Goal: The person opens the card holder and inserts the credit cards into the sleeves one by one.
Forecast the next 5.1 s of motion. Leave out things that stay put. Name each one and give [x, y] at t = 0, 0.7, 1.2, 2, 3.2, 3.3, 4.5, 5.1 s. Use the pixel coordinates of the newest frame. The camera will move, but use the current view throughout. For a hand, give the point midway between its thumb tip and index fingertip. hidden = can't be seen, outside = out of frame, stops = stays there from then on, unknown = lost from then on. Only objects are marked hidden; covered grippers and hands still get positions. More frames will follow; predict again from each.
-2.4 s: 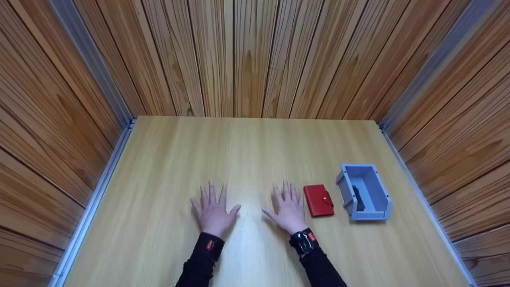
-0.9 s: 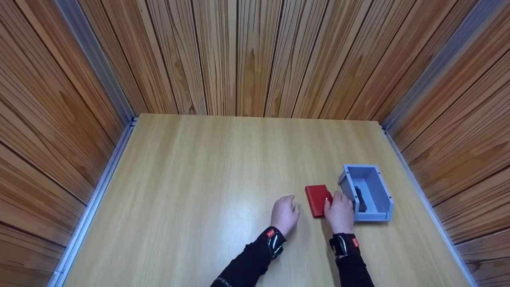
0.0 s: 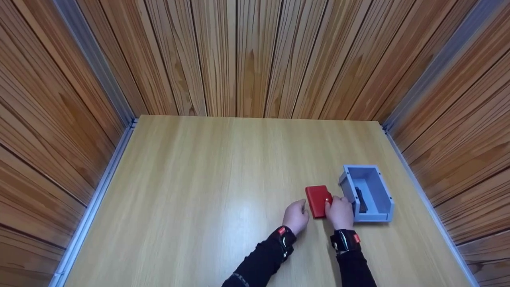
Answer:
red card holder: [319, 201] [318, 202] [315, 206] [302, 202] [269, 196] stops
left hand: [309, 207] [314, 209] [310, 209] [296, 207] [261, 198] stops
right hand: [335, 203] [334, 204] [330, 207] [317, 204] [282, 199] [281, 199] [279, 199] [279, 195]

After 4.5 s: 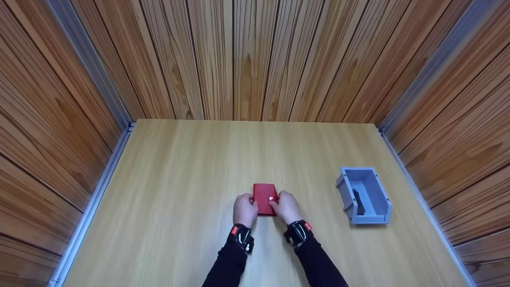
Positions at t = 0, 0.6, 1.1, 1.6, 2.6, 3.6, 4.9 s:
right hand: [277, 202] [276, 198] [274, 198] [275, 198] [278, 197] [283, 198] [288, 198]

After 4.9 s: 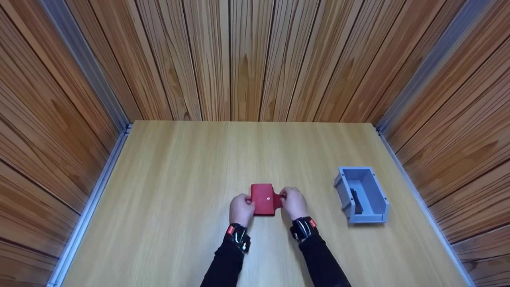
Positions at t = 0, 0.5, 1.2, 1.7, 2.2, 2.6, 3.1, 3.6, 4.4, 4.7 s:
red card holder: [263, 199] [263, 199] [263, 195] [263, 195] [264, 197] [263, 198] [261, 199] [254, 199] stops
left hand: [256, 201] [256, 201] [275, 198] [276, 200] [270, 199] [264, 197] [251, 193] [237, 197] [232, 200] [232, 201]

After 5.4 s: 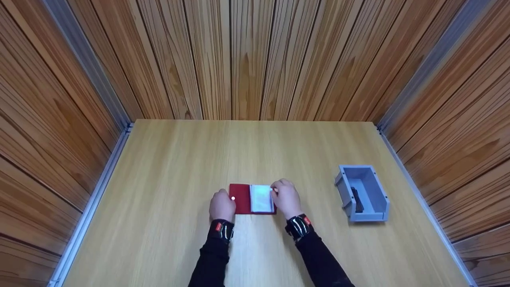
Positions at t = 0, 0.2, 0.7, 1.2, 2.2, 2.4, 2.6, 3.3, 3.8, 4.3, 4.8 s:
right hand: [275, 190] [266, 192] [251, 200] [248, 204] [248, 203] [248, 204] [248, 203] [264, 190] [271, 190] [270, 192] [269, 195]

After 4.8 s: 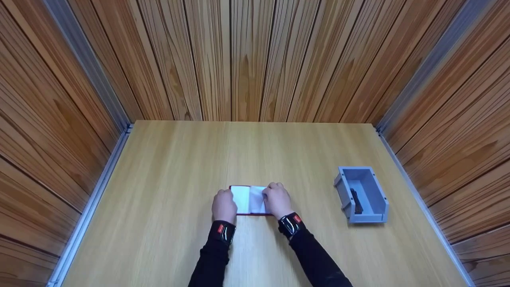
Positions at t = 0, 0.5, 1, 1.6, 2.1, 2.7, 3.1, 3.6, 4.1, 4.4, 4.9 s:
right hand: [268, 196] [266, 195] [255, 195] [251, 199] stops

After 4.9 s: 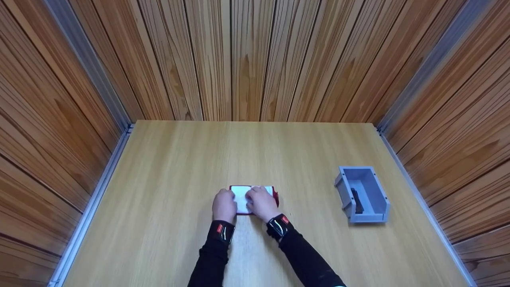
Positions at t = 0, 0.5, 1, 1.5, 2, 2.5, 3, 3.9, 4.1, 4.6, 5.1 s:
right hand: [252, 201] [272, 190] [314, 185] [341, 187] [362, 191] [363, 198] stops

